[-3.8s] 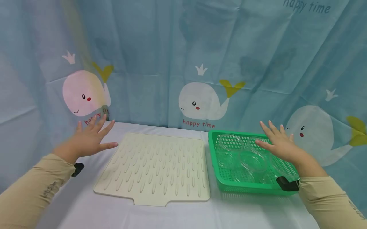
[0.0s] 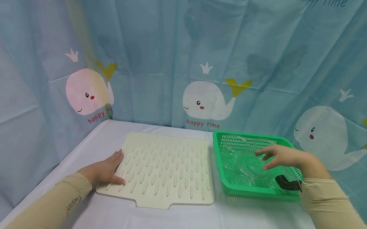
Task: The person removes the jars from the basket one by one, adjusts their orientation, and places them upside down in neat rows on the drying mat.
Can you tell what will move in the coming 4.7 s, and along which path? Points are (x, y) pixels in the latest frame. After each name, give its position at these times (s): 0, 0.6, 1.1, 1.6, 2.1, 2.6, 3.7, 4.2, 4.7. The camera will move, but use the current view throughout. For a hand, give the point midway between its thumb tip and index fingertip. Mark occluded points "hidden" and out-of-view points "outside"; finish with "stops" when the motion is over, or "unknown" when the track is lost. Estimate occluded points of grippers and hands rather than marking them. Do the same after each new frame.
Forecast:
clear plastic jar: (251, 169) (242, 170) (239, 169) (239, 170) (239, 169) (237, 169) (235, 153) (229, 137) (218, 132)
right hand: (256, 162) (247, 163) (245, 164) (241, 168) (244, 165) (242, 162) (238, 147) (232, 132) (218, 127)

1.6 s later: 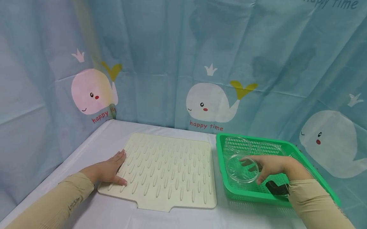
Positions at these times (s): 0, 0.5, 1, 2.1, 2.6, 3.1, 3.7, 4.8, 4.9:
clear plastic jar: (243, 174) (243, 173) (241, 173) (239, 157) (233, 141) (221, 135) (197, 141) (191, 161) (189, 158)
right hand: (245, 172) (248, 170) (245, 166) (242, 150) (235, 135) (222, 130) (198, 138) (184, 161) (187, 157)

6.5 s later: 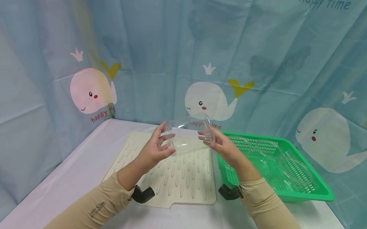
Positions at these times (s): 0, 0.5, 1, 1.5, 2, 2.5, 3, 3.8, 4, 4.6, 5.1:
clear plastic jar: (188, 135) (188, 139) (190, 138) (192, 137) (192, 136) (193, 136) (193, 136) (181, 127) (173, 125) (150, 136) (148, 139)
left hand: (167, 135) (171, 141) (169, 141) (153, 135) (136, 141) (124, 145) (124, 157) stops
right hand: (202, 133) (205, 133) (206, 133) (206, 132) (205, 132) (204, 132) (203, 132) (187, 122) (178, 120) (153, 131) (150, 131)

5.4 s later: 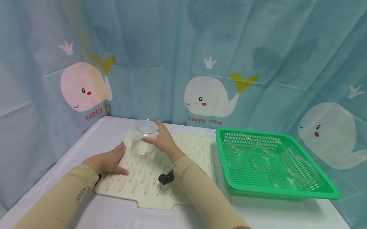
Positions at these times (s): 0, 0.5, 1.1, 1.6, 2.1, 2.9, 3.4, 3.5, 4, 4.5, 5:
right hand: (145, 129) (143, 130) (147, 125) (169, 116) (216, 117) (242, 137) (241, 142) (241, 140) (238, 139) (238, 140) (235, 132)

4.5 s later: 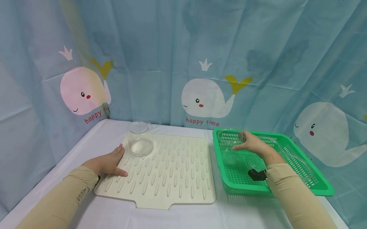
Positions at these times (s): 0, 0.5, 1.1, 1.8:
clear plastic jar: (230, 146) (229, 143) (229, 139) (217, 127)
left hand: (120, 162) (120, 163) (120, 162) (119, 135)
right hand: (234, 140) (231, 132) (231, 130) (214, 122)

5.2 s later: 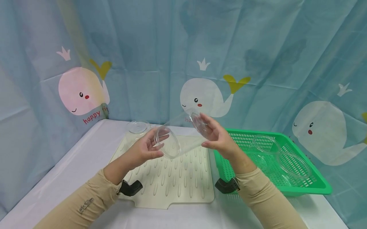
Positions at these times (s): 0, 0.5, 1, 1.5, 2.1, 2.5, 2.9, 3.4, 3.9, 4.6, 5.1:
clear plastic jar: (181, 134) (181, 136) (184, 134) (190, 130) (190, 131) (190, 131) (190, 131) (184, 128) (180, 126) (182, 136) (181, 139)
left hand: (162, 140) (161, 144) (142, 133) (121, 134) (116, 149) (118, 160) stops
right hand: (198, 128) (195, 130) (198, 127) (200, 124) (199, 125) (199, 125) (198, 124) (188, 120) (182, 119) (183, 128) (181, 131)

